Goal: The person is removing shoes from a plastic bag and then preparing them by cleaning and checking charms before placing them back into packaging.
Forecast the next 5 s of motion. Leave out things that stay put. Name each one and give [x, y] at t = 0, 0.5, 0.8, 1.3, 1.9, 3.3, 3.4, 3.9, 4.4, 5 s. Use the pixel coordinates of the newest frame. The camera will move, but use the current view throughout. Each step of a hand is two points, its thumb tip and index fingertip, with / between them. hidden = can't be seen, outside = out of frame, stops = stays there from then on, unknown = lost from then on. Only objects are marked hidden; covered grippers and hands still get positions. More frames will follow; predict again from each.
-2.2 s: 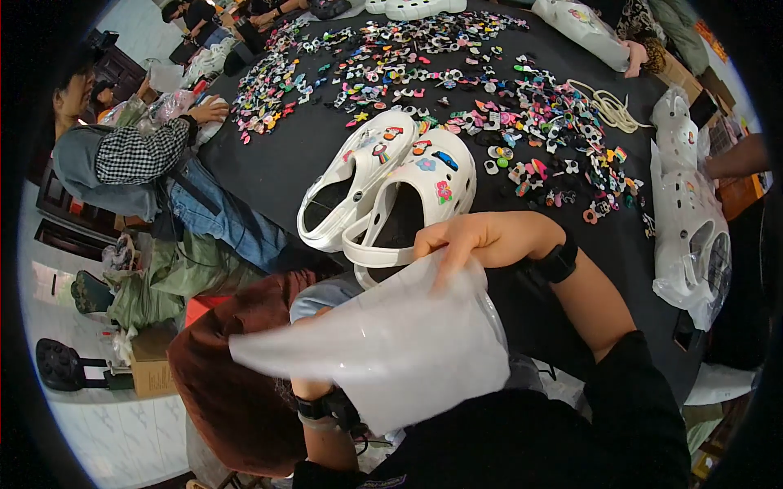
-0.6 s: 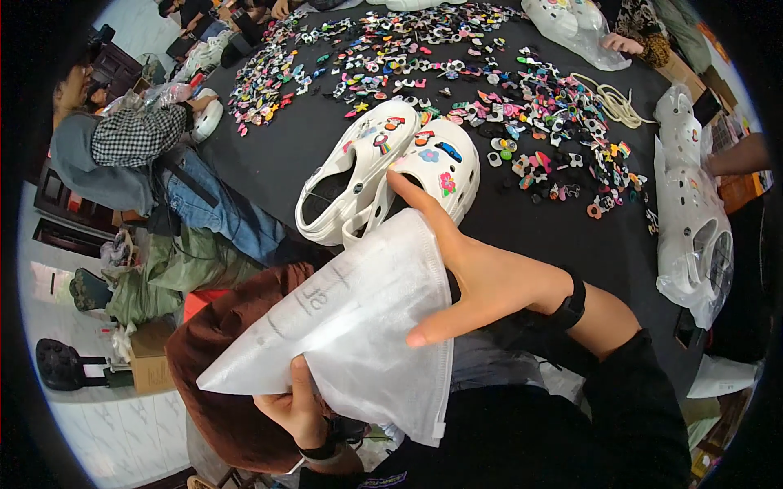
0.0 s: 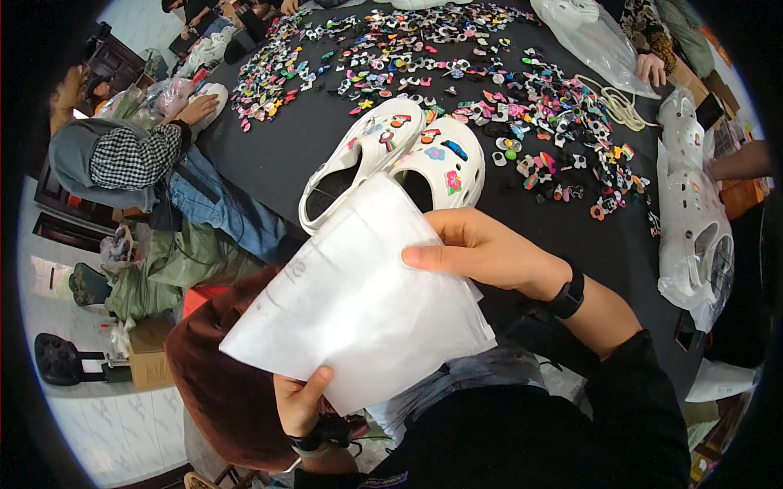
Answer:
translucent white plastic bag: [361, 300] [350, 300] [380, 318] [397, 330] [371, 307] [409, 314] [401, 312] [444, 369] [421, 364] [383, 315]
left hand: [324, 367]/[310, 335] [282, 356]/[289, 330] [276, 374]/[284, 369] [288, 384]/[310, 381] [344, 371]/[299, 321] [341, 348]/[336, 313] [331, 340]/[311, 300] [435, 390]/[427, 346] [398, 386]/[402, 363] [355, 365]/[338, 326]
right hand: [409, 284]/[385, 254] [422, 282]/[385, 257] [438, 246]/[401, 254] [455, 268]/[452, 276] [426, 253]/[394, 263] [465, 282]/[439, 319] [461, 294]/[441, 326] [464, 354]/[460, 357] [465, 340]/[452, 340] [429, 274]/[407, 226]

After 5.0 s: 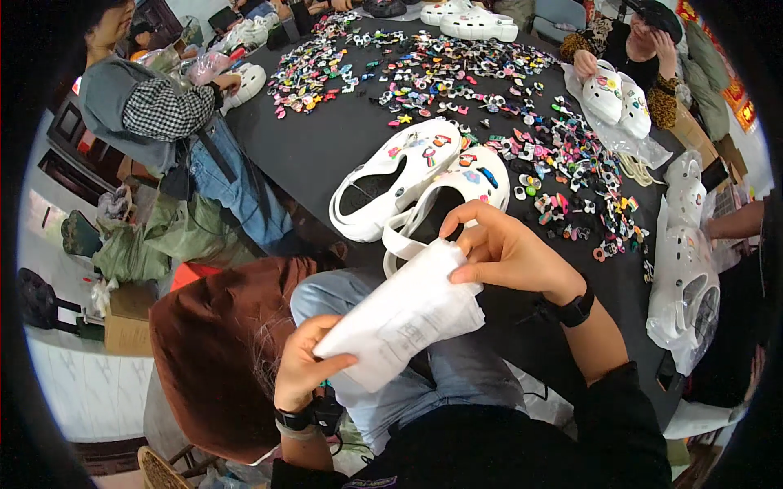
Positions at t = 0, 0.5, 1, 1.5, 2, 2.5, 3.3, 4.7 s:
translucent white plastic bag: [401, 315] [384, 282] [379, 283] [366, 349] [395, 368] [398, 345] [402, 313] [417, 333]
left hand: [359, 363]/[349, 322] [356, 339]/[297, 289] [342, 336]/[285, 289] [392, 392]/[325, 294] [404, 360]/[389, 299] [340, 343]/[373, 272] [329, 422]/[341, 295] [360, 390]/[373, 360]
right hand: [455, 282]/[442, 236] [455, 275]/[451, 212] [464, 273]/[456, 215] [440, 406]/[402, 389] [426, 410]/[372, 377] [410, 357]/[392, 299] [410, 346]/[422, 314] [427, 328]/[395, 322]

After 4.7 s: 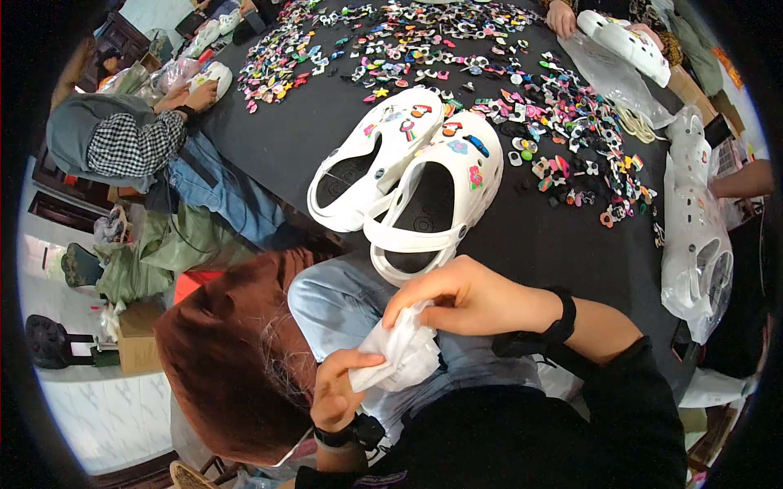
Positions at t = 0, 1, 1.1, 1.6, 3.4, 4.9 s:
translucent white plastic bag: [399, 350] [403, 224] [405, 223] [417, 203] [415, 214] [415, 214]
left hand: [360, 394]/[371, 359] [388, 264]/[376, 230] [391, 262]/[380, 228] [428, 249]/[435, 208] [279, 79]/[289, 54] outside
right hand: [423, 322]/[386, 321] [459, 195]/[428, 150] stops

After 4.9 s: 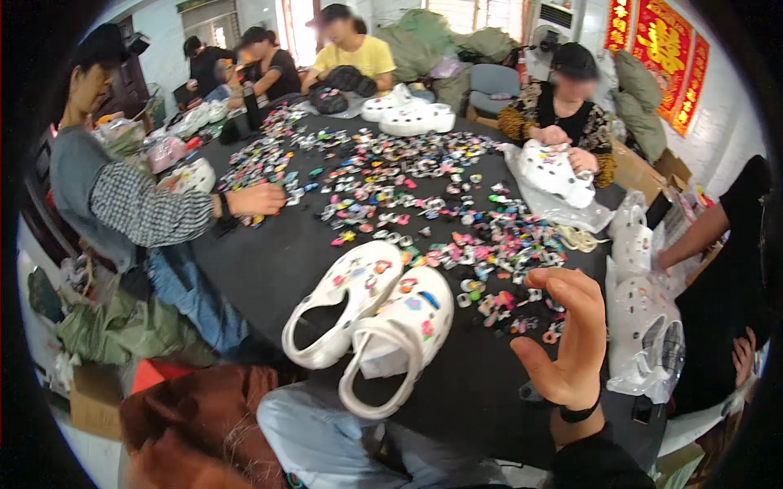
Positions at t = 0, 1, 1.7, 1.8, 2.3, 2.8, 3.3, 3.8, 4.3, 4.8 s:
teal-handled scissors: hidden hidden [264, 478] [259, 474] [327, 418] [336, 406] [323, 421] [281, 469] stops
thin clear plastic tie string: hidden hidden [322, 324] [322, 324] [332, 330] [334, 332] [297, 294] stops
right hand: [507, 343]/[545, 281] [349, 353]/[345, 336] [351, 370]/[350, 361] [355, 372]/[351, 365] [380, 355]/[368, 351] [371, 361]/[366, 358] [375, 363]/[362, 360] [409, 328]/[403, 320] [415, 305]/[408, 290] [406, 357]/[398, 324]

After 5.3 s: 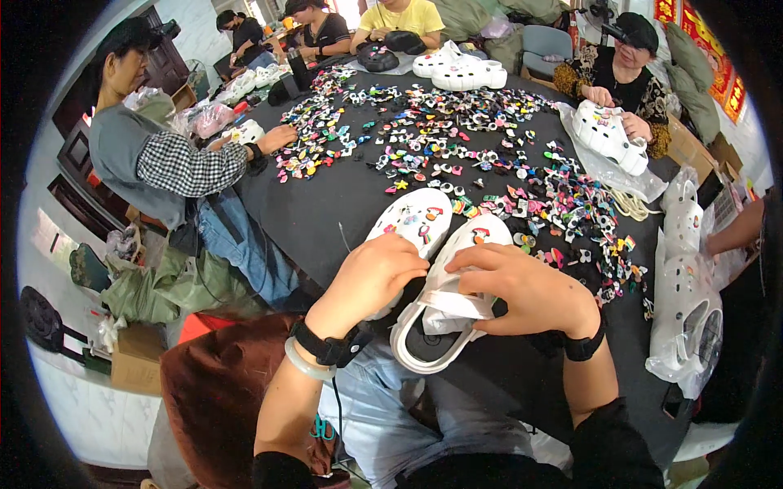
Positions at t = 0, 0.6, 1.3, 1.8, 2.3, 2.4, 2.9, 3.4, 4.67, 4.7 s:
white clog with blue car charm: [455, 290] [452, 291] [448, 294] [445, 292] [445, 292] [443, 291] [437, 296] [428, 304] [449, 287] [449, 287]
thin clear plastic tie string: [345, 238] [342, 232] [341, 223] [330, 262] [305, 305] [303, 310] [286, 379] [276, 425] hidden hidden
left hand: [417, 277]/[427, 269] [318, 186]/[324, 180] [331, 267]/[331, 246] [301, 270]/[302, 267] [283, 327]/[283, 325] [280, 334]/[281, 332] [265, 374]/[265, 372] [274, 437]/[276, 436] [351, 329]/[355, 282] [346, 325]/[354, 279]
right hand: [479, 325]/[466, 297] [482, 330]/[459, 307] [470, 328]/[457, 299] [464, 322]/[454, 294] [465, 319]/[458, 292] [465, 320]/[456, 293] [463, 320]/[455, 293] [470, 302]/[455, 276] [488, 287]/[481, 254] [486, 289]/[480, 255]

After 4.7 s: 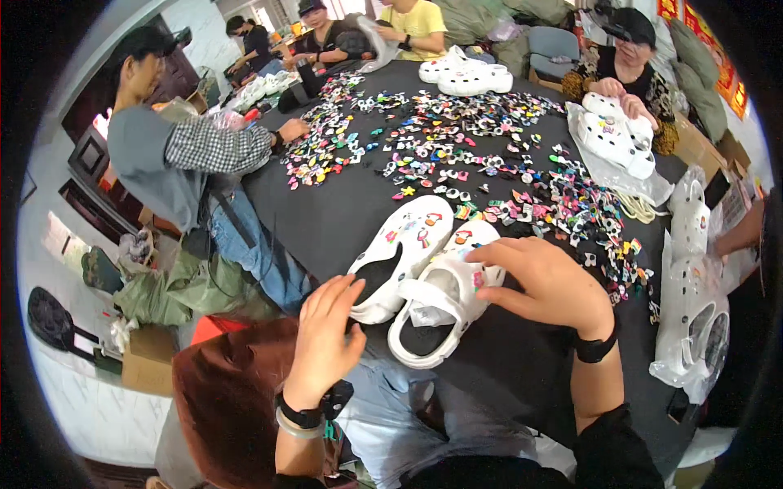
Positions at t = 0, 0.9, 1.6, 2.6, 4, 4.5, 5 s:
white clog with blue car charm: [448, 291] [451, 283] [453, 286] [453, 289] [440, 293] [377, 303] [372, 304]
white clog with colorful charms: [399, 256] [402, 246] [401, 239] [409, 243] [399, 242] [419, 263] [424, 272]
left hand: [353, 328]/[359, 283] [401, 232]/[411, 217] [421, 293]/[406, 263] [420, 277]/[411, 260] [414, 276]/[408, 258] [367, 272]/[386, 262] [371, 266]/[392, 246]
right hand: [484, 293]/[479, 260] [438, 308]/[442, 261] [452, 284]/[445, 254] [444, 292]/[447, 269] [461, 237]/[452, 229] [501, 222]/[498, 209] [462, 280]/[456, 254]

